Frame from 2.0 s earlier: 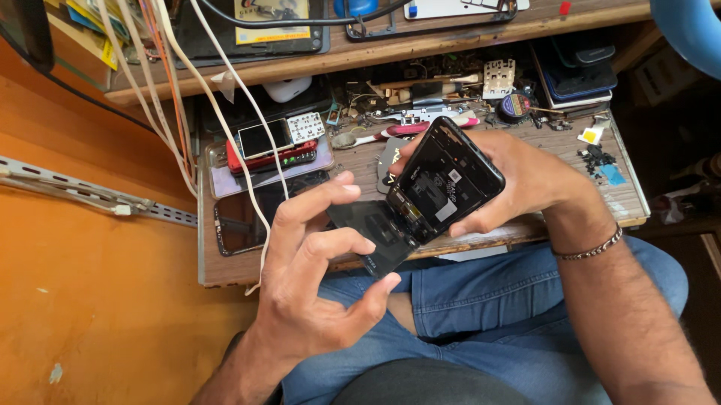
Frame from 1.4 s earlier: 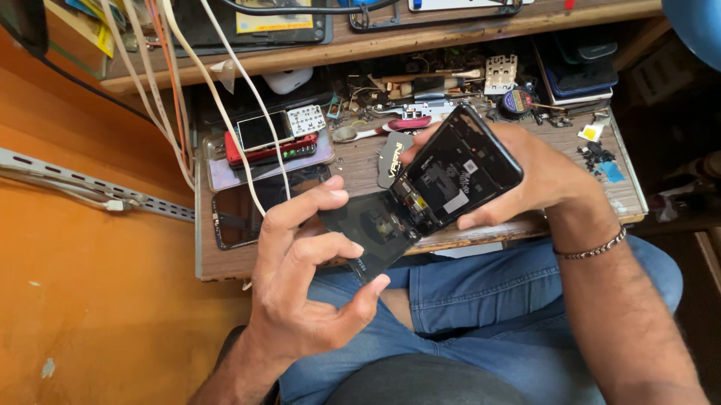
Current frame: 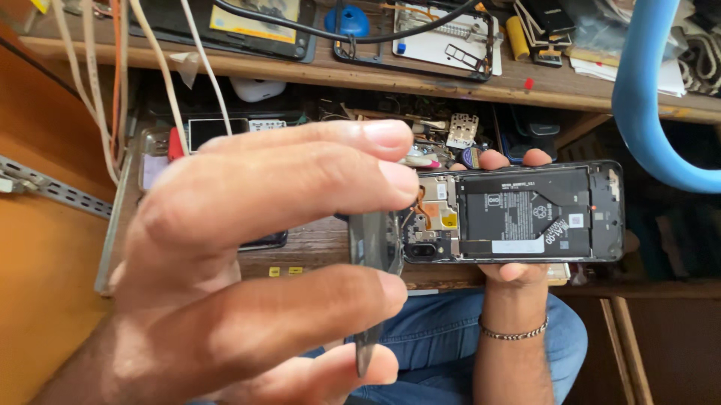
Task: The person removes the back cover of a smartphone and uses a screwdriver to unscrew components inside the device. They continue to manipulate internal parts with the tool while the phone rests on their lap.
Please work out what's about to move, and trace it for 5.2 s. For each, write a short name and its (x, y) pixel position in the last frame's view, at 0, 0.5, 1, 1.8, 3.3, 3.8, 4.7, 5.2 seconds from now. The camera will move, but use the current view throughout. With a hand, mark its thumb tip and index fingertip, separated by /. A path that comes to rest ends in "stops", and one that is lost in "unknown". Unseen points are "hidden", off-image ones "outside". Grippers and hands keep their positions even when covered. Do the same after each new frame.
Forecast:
opened black smartphone with exposed battery: (513, 214) (507, 217) (511, 219) (523, 227) (524, 229) (508, 233) (525, 228) (517, 232)
dark phone back cover: (372, 264) (359, 264) (354, 253) (322, 256) (329, 265) (264, 243) (289, 272) (309, 281)
left hand: (407, 350)/(379, 274) (399, 359)/(377, 271) (399, 324)/(311, 125) (408, 298)/(375, 156) (394, 309)/(398, 171) (374, 292)/(378, 168) (407, 289)/(375, 146) (414, 292)/(390, 145)
right hand: (500, 275)/(533, 158) (501, 280)/(523, 159) (502, 276)/(526, 164) (511, 288)/(538, 167) (509, 294)/(538, 171) (508, 295)/(524, 164) (515, 293)/(539, 172) (509, 290)/(530, 172)

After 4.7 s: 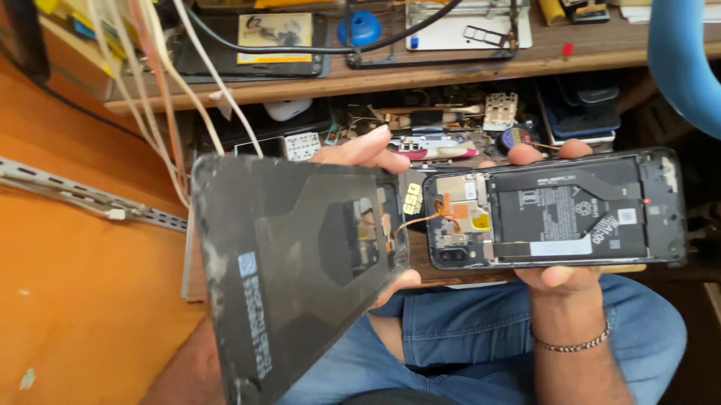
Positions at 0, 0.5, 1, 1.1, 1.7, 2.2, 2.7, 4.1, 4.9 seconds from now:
opened black smartphone with exposed battery: (554, 211) (545, 216) (535, 212) (530, 218) (537, 218) (530, 219) (554, 219) (560, 220) (519, 209)
dark phone back cover: (302, 261) (318, 269) (281, 226) (289, 218) (274, 221) (281, 224) (356, 230) (280, 244) (318, 179)
left hand: (419, 276)/(376, 138) (426, 279)/(385, 136) (426, 265)/(381, 124) (412, 266)/(378, 124) (386, 256)/(363, 149) (405, 274)/(374, 132) (417, 287)/(382, 149) (412, 281)/(390, 160) (401, 230)/(395, 155)
right hand: (545, 280)/(569, 150) (537, 278)/(558, 151) (530, 278)/(553, 146) (530, 280)/(551, 146) (537, 280)/(561, 144) (531, 283)/(550, 150) (547, 280)/(564, 156) (547, 288)/(574, 156) (496, 259)/(538, 146)

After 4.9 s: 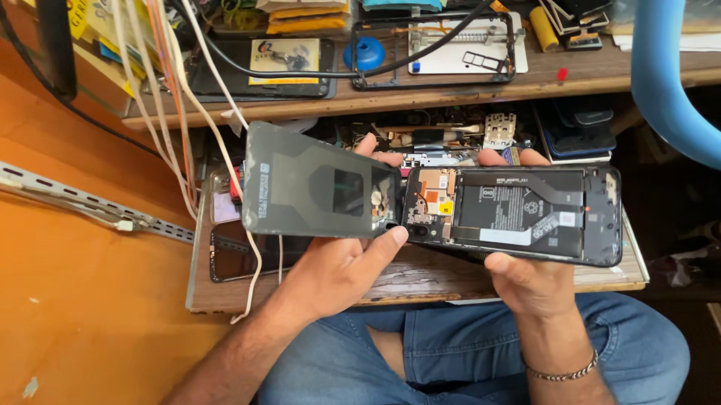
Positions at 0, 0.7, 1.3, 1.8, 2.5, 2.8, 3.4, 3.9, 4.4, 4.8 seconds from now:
opened black smartphone with exposed battery: (509, 211) (493, 252) (466, 294) (453, 361) (444, 400) stops
dark phone back cover: (321, 186) (339, 134) (380, 136) (437, 198) (472, 228) (477, 221) (486, 228) (481, 233) (480, 228) (487, 229)
left hand: (399, 233)/(392, 163) (387, 205)/(399, 182) (395, 214)/(419, 207) (422, 272)/(436, 289) (435, 305)/(450, 317) (435, 308)/(449, 319) (436, 309)/(440, 326) (433, 310)/(448, 321) stops
right hand: (488, 258)/(526, 152) (430, 288)/(518, 199) (394, 320)/(476, 259) (475, 346)/(502, 330) (433, 298)/(431, 287) (435, 302)/(429, 285) (449, 304)/(452, 288) (459, 264)/(496, 236) (433, 310)/(440, 299) (429, 309)/(437, 302)

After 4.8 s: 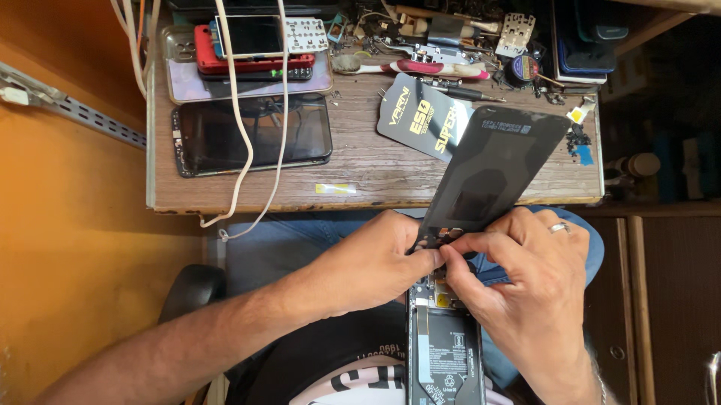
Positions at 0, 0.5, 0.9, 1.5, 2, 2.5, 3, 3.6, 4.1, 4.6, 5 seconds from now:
opened black smartphone with exposed battery: (445, 343) (445, 341) (451, 317) (447, 285) (422, 289) (428, 324) (429, 303) (374, 239) (399, 202) (447, 194) (448, 203)
dark phone back cover: (496, 171) (492, 180) (472, 184) (597, 5) hidden hidden hidden hidden hidden hidden hidden
black screen protector card with gold lettering: (428, 120) (428, 120) (428, 120) (428, 120) (428, 120) (428, 120) (481, 142) (627, 148) hidden hidden hidden
left hand: (445, 256)/(462, 265) (443, 258)/(451, 273) (448, 267)/(458, 235) (425, 278)/(439, 245) (402, 272)/(420, 245) (395, 257)/(409, 234) (384, 225)/(396, 205) (320, 189)/(324, 170) (347, 155)/(347, 141) (376, 163)/(380, 148) (384, 165)/(390, 151)
right hand: (445, 255)/(459, 249) (525, 232)/(542, 206) (497, 214)/(491, 212) (713, 20)/(642, 47) unknown

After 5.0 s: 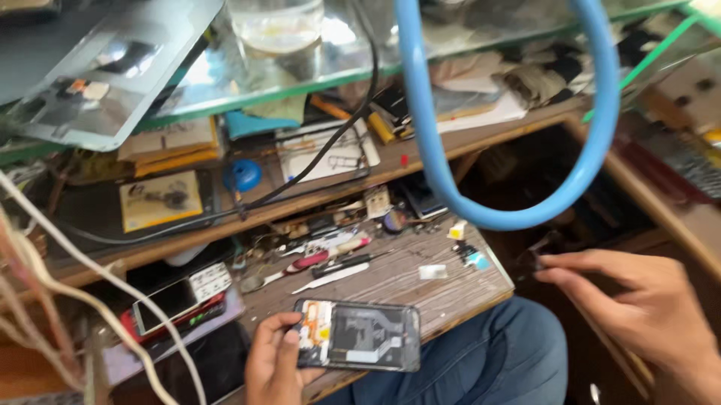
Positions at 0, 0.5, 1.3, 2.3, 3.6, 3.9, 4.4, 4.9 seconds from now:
opened black smartphone with exposed battery: (357, 335) (354, 331) (413, 328) (414, 308) (442, 354) (442, 355) (448, 350) (464, 334)
left hand: (289, 332)/(293, 316) (290, 342)/(294, 325) (347, 197)/(339, 151) (310, 61)/(308, 58) (342, 42)/(336, 14) (338, 41)/(331, 10) (335, 85)/(313, 45) (328, 272)/(309, 231)
right hand: (557, 258)/(552, 237) outside/(365, 317) (433, 393)/(399, 295) (422, 296)/(438, 313) (459, 370)/(447, 308) (457, 374)/(447, 308) (470, 397)/(447, 310) (476, 395)/(443, 305)

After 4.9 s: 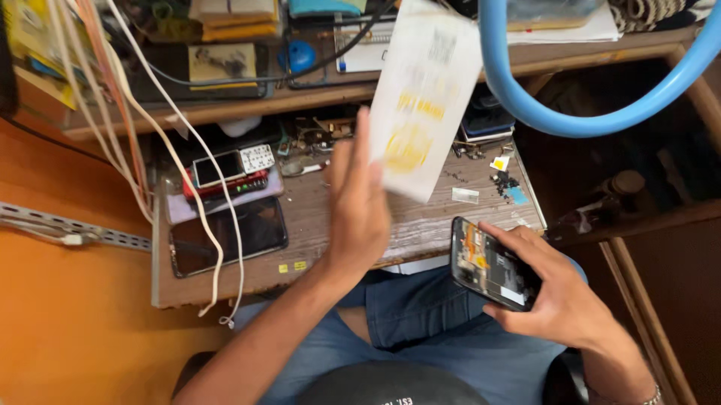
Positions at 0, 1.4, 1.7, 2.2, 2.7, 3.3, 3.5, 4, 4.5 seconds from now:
opened black smartphone with exposed battery: (496, 266) (385, 214) (394, 215) stops
white paper sleeve: (422, 99) (382, 219) (394, 221) stops
black precision screwdriver: (398, 185) (398, 185) (398, 185) (398, 185) (398, 185) (375, 157) (392, 145) (417, 159) (404, 179)
left hand: (375, 164)/(364, 116) (365, 264)/(334, 206) (343, 282)/(339, 251) (333, 294)/(336, 264) (337, 286)/(335, 265) (331, 249)/(321, 223) (343, 249)/(320, 210) (351, 253)/(314, 188) (355, 249)/(317, 188)
right hand: (495, 316)/(484, 227) (407, 247)/(369, 170) (430, 244)/(425, 198) (466, 237)/(472, 230) (444, 197)/(450, 188) (390, 162)/(390, 148) (405, 152)/(405, 137) (412, 178)/(450, 136) (398, 193)/(431, 152)

